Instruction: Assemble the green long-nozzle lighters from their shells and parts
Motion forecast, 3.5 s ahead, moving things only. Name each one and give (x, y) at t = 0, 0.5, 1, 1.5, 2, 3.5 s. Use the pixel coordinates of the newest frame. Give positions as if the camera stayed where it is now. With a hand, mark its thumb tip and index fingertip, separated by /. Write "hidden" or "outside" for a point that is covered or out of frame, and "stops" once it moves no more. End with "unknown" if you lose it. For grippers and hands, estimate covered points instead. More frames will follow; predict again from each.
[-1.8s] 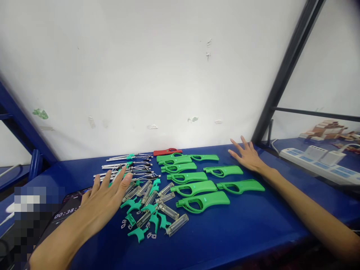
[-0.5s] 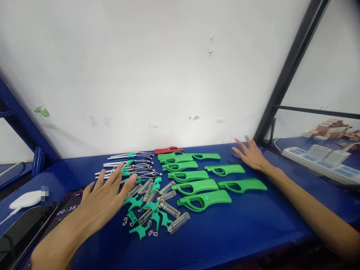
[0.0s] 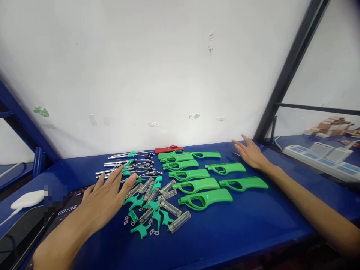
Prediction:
green lighter shell cover: (245, 182) (245, 182) (245, 182) (245, 182) (243, 181) (285, 187)
right hand: (234, 150)/(235, 143) (233, 151)/(233, 144) (234, 150)/(234, 142) (240, 154)/(239, 151) (237, 191)/(231, 178) (248, 192)/(244, 186)

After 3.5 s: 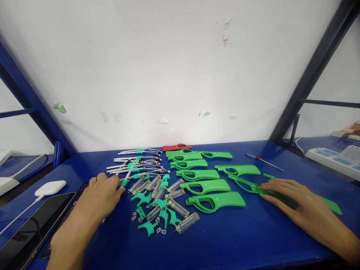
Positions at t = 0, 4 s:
open green lighter shell half: (264, 192) (233, 268)
right hand: (264, 197)/(258, 190) (235, 264)/(232, 253)

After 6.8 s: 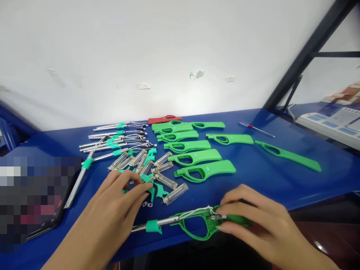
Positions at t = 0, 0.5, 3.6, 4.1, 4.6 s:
metal nozzle with teal collar and wires: (158, 224) (158, 222) (149, 218) stops
teal plastic trigger: (139, 197) (143, 194) (201, 214) (203, 216) (205, 221)
left hand: (145, 190)/(154, 186) (149, 187)/(154, 186) (190, 224)/(198, 220) (179, 225)/(199, 220) (180, 225)/(198, 214)

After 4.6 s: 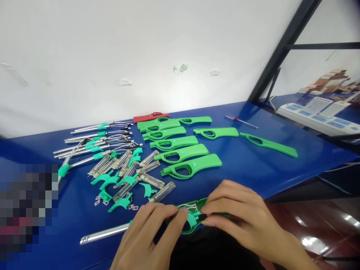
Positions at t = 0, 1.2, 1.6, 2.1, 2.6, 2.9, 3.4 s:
metal nozzle with teal collar and wires: (130, 224) (133, 229) (134, 229) (134, 229) (133, 230) (133, 230) (133, 233)
left hand: (167, 225)/(185, 212) (156, 222)/(182, 212) (158, 221)/(179, 206) (171, 223)/(182, 211) (170, 223)/(181, 213) (175, 227)/(183, 215) (175, 239)/(184, 232)

